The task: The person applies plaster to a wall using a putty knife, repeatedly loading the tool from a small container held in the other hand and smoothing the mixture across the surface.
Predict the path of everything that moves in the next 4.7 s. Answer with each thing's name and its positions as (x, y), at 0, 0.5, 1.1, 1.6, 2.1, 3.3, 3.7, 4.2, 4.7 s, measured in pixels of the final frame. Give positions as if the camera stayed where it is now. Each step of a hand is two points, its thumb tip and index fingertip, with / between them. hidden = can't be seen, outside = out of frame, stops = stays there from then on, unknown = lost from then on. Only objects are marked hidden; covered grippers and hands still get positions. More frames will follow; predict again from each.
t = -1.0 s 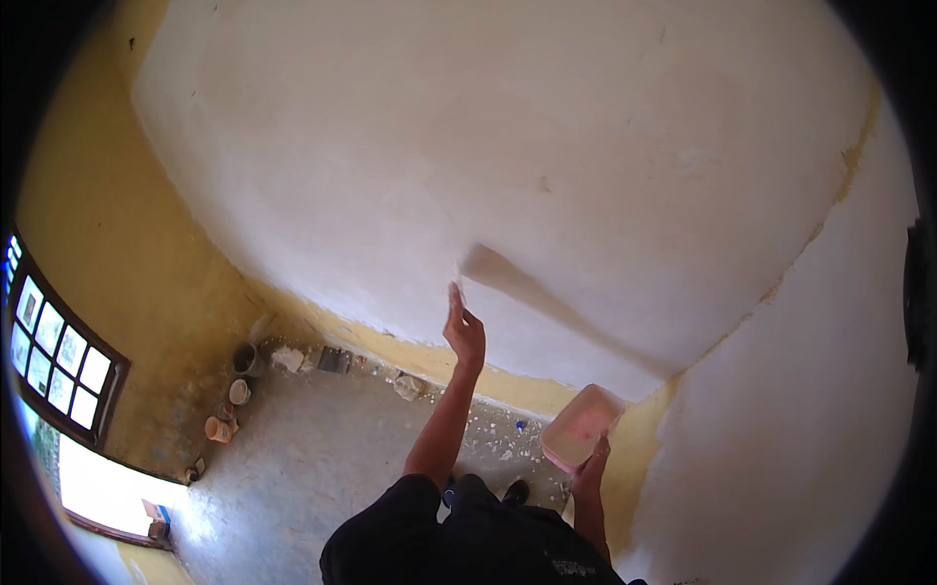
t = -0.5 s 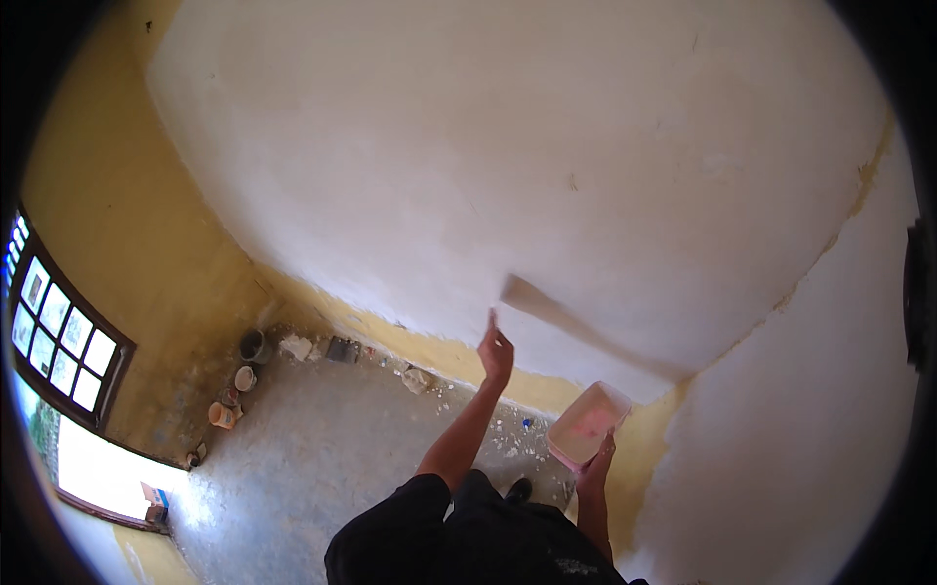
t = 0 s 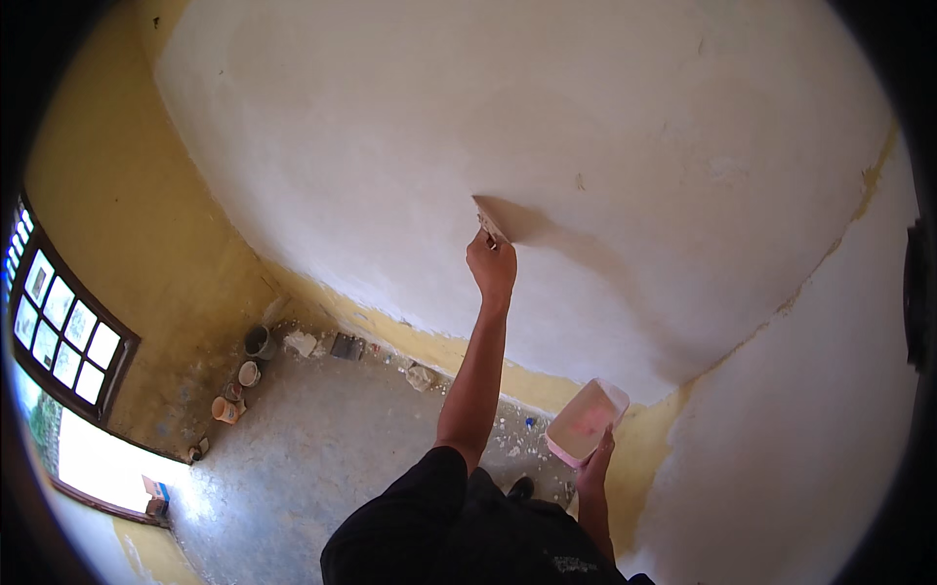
plaster-covered putty knife: (490, 222) (464, 231) (464, 271) (573, 200) (543, 269) (584, 278) (500, 265) (492, 340) (504, 271)
pink plastic container: (586, 423) (601, 428) (597, 430) (598, 426) (599, 434) (607, 428) (619, 437) (614, 432) (609, 433)
left hand: (496, 241)/(499, 238) (488, 265)/(479, 243) (467, 278)/(469, 271) (570, 244)/(565, 219) (552, 297)/(550, 272) (577, 303)/(577, 288) (516, 296)/(503, 278) (501, 349)/(502, 348) (513, 284)/(516, 277)
right hand: (611, 430)/(603, 423) (624, 433)/(613, 424) (619, 437)/(609, 429) (621, 433)/(611, 424) (622, 441)/(610, 433) (631, 433)/(619, 423) (642, 445)/(632, 434) (640, 443)/(631, 433) (633, 441)/(622, 430)

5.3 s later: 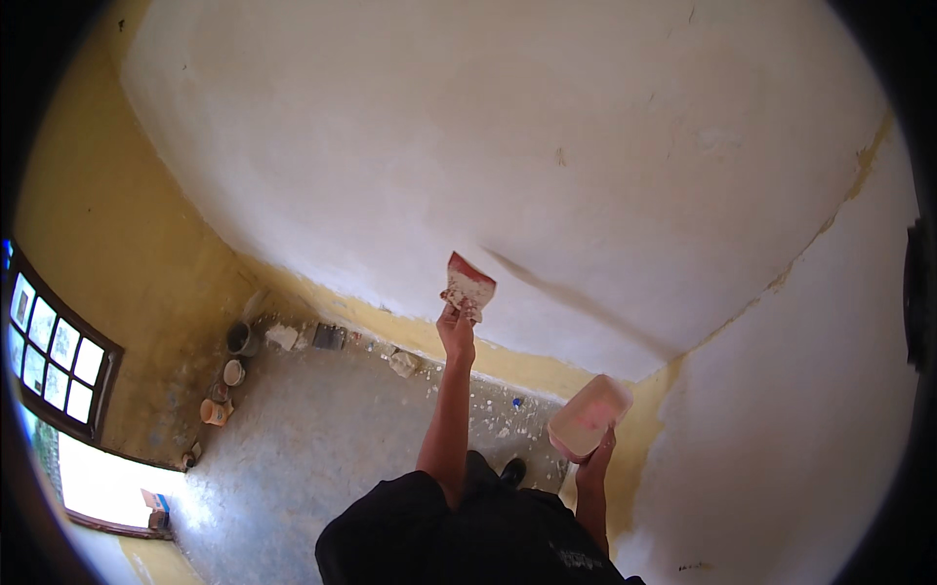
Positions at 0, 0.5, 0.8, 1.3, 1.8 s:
plaster-covered putty knife: (468, 285) (515, 295) (458, 316) (506, 245) (401, 237)
left hand: (470, 304)/(466, 290) (522, 319)/(513, 301) (468, 324)/(469, 321) (515, 268)/(515, 264) (428, 261)/(419, 247)

